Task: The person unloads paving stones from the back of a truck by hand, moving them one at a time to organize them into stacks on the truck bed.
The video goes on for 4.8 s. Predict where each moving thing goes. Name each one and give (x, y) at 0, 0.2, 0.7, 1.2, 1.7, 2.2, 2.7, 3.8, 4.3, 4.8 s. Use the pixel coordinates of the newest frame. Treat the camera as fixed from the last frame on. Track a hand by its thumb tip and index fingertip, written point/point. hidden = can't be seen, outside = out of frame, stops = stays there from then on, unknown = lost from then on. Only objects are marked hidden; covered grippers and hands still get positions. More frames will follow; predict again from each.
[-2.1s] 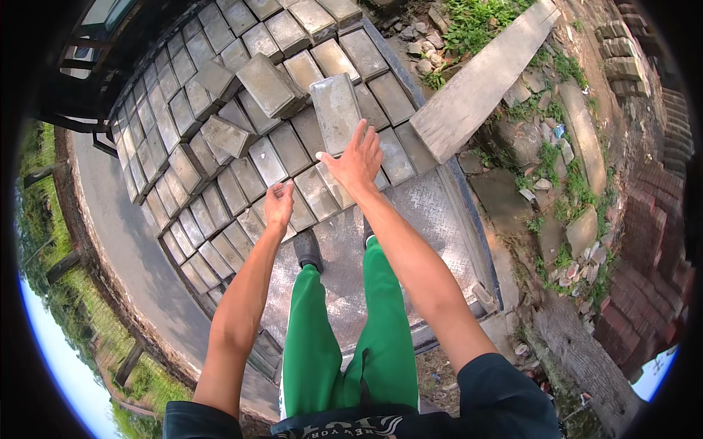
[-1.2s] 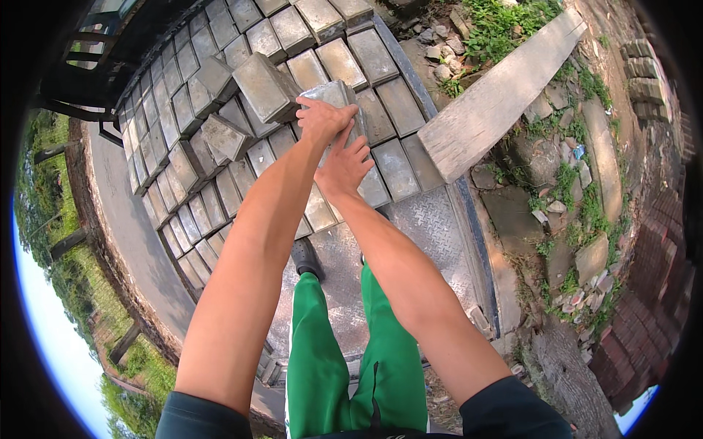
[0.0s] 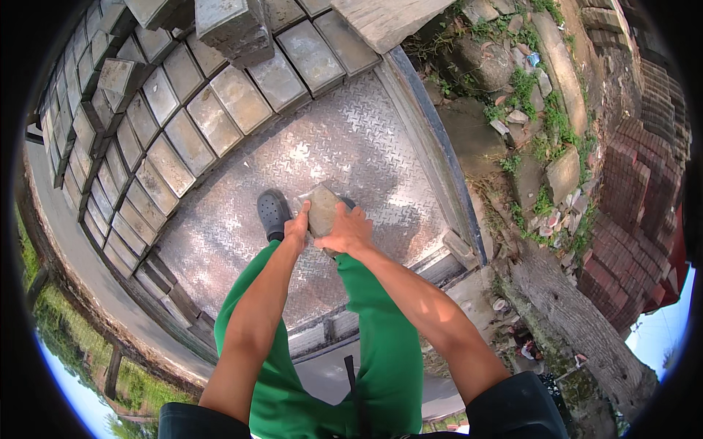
gray-tan concrete paving stone: (324, 212) (347, 184) (362, 114) (371, 117) (372, 116) (370, 97) (374, 101) stops
light gray concrete paving stone: (225, 16) (225, 16) (225, 16) (225, 16) (225, 16) (225, 16) (225, 16) outside (242, 35) (363, 144)
left hand: (310, 201)/(302, 222) (336, 175)/(335, 192) (356, 115)/(346, 114) (364, 116)/(349, 105) (368, 123)/(345, 105) (361, 105)/(341, 88) (339, 41)/(327, 57) (170, 21)/(207, 9) (188, 29)/(200, 25) (316, 128)/(291, 131)
right hand: (322, 245)/(341, 209) (344, 215)/(367, 185) (362, 149)/(381, 117) (381, 139)/(408, 139) (376, 145)/(373, 150) (376, 126)/(377, 138) (348, 58)/(353, 58) (211, 3)/outside (246, 56)/outside (357, 158)/(376, 128)

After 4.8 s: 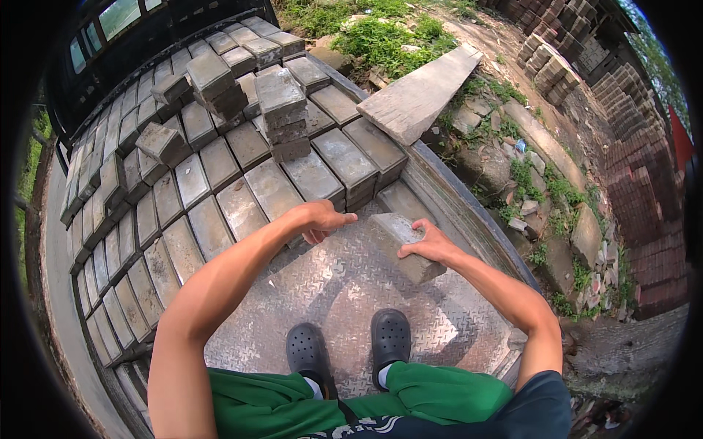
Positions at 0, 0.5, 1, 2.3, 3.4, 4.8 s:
light gray concrete paving stone: (404, 244) (412, 273) (387, 263) (381, 242) (374, 228) (376, 229)
left hand: (357, 217)/(326, 232) (390, 261)/(365, 258) (389, 270)/(365, 263) (379, 252)/(354, 245) (371, 230)/(358, 237) (285, 159)/(273, 158)
right hand: (402, 254)/(414, 227) (410, 296)/(423, 271) (393, 288)/(404, 260) (396, 271)/(398, 280) (389, 252)/(397, 265) (267, 111)/(295, 75)

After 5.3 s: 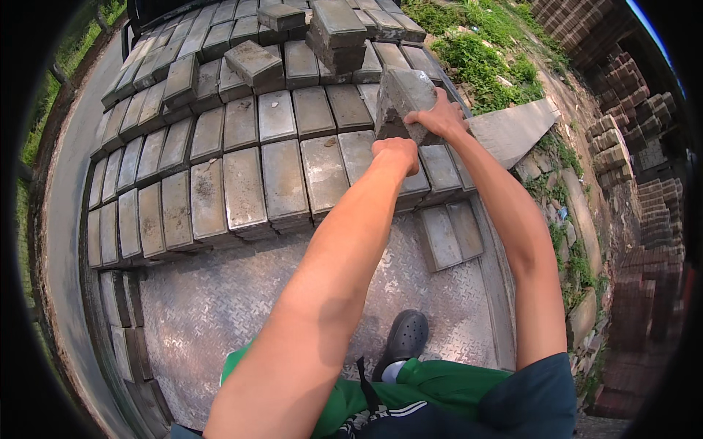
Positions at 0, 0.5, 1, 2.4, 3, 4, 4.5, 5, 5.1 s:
gray concrete paving stone: (409, 99) (456, 222) (465, 270) (463, 232) (467, 224) (472, 223) stops
gray concrete paving stone: hidden (403, 96) (403, 96) (403, 96) (403, 96) (403, 85) (406, 110) (458, 246) (461, 258)
left hand: (408, 163)/(403, 156) (404, 161)/(397, 153) (413, 163)/(402, 157) (464, 240)/(439, 223) (462, 232)/(444, 225) (351, 156)/(337, 145) (355, 144)/(340, 133) (416, 183)/(395, 191) (427, 212)/(404, 219)
right hand: (413, 122)/(444, 90) (460, 239)/(479, 210) (460, 290)/(480, 268) (464, 263)/(462, 267) (469, 253)/(466, 262) (371, 95)/(416, 84) (398, 133)/(424, 104) (454, 264)/(470, 237) (450, 280)/(468, 254)

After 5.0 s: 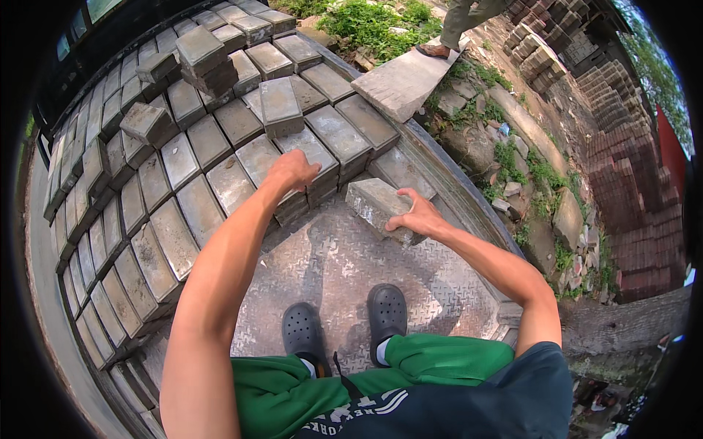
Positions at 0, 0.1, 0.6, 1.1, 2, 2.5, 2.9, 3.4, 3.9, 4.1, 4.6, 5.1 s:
gray concrete paving stone: (382, 209) (393, 219) (386, 210) (390, 214) (383, 192) (376, 186) stops
gray concrete paving stone: (280, 105) (280, 105) (280, 105) (280, 105) (280, 105) (280, 105) (279, 100) (301, 144) (393, 192) (406, 187) (410, 185) (409, 172)
left hand: (319, 166)/(303, 182) (343, 188)/(324, 204) (384, 222)/(363, 230) (377, 224)/(364, 224) (361, 193)/(347, 208) (284, 150)/(273, 151) (236, 155)/(230, 160) (277, 150)/(268, 161) (384, 193)/(376, 205) (407, 197)/(396, 202) (404, 202)/(377, 193) (407, 182)/(379, 176)
right hand: (389, 228)/(399, 193) (395, 243)/(407, 210) (378, 243)/(400, 213) (398, 249)/(402, 239) (389, 219)/(398, 229) (294, 125)/(312, 113) (263, 123)/(291, 93) (310, 175)/(318, 134) (401, 229)/(410, 193) (411, 224)/(422, 193) (414, 223)/(434, 216) (420, 206)/(438, 199)

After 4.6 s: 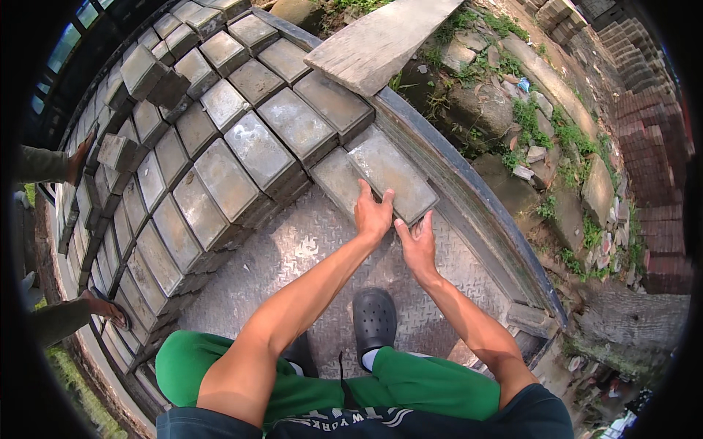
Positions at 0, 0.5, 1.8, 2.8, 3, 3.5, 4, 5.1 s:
gray concrete paving stone: (392, 173) (391, 156) hidden (386, 158) stops
gray-tan concrete paving stone: (142, 70) (142, 70) hidden (154, 94) (213, 140) (349, 192) (355, 195) (351, 182)
left hand: (387, 193)/(357, 183) (389, 169)/(358, 163) (228, 191)/(202, 174) (240, 215)/(211, 185) (236, 217)/(209, 191) (335, 199)/(321, 195) (366, 204)/(323, 199) (354, 179)/(324, 184)
right hand: (396, 222)/(428, 207) (406, 198)/(432, 185) (218, 135)/(228, 116) (166, 111)/(170, 68) (227, 157)/(234, 104) (365, 233)/(375, 189) (374, 240)/(395, 212) (387, 208)/(422, 190)

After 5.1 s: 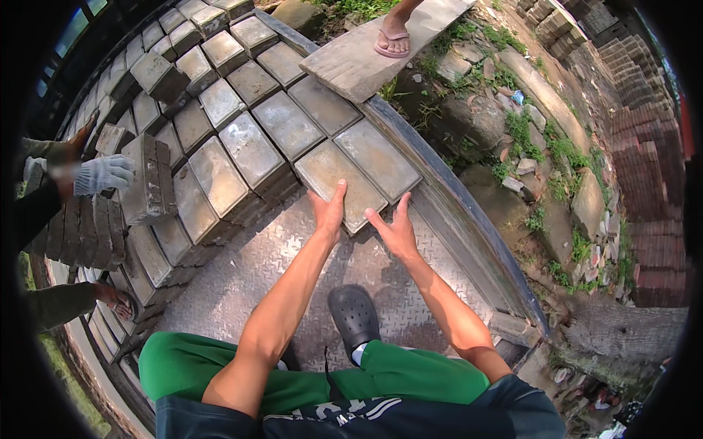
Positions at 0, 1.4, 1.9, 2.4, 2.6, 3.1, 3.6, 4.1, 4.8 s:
whitish gray concrete paving stone: hidden (147, 273) (147, 273) (147, 273) (147, 273) (150, 276) (162, 298) (314, 272) (318, 245)
left hand: (343, 181)/(314, 185) (310, 225)/(311, 244) (323, 249)/(319, 247) (308, 302)/(286, 305) (294, 334)/(276, 324) (248, 370)/(239, 353) (189, 296)/(201, 305) (335, 277)/(324, 273) (323, 257)/(300, 246)
right hand: (373, 210)/(409, 195) (345, 265)/(360, 267) (371, 248)/(378, 257) (383, 255)/(386, 257) (342, 244)/(357, 245) (193, 267)/(151, 242) (207, 300)/(179, 271) (335, 304)/(342, 271) (328, 279)/(341, 267)

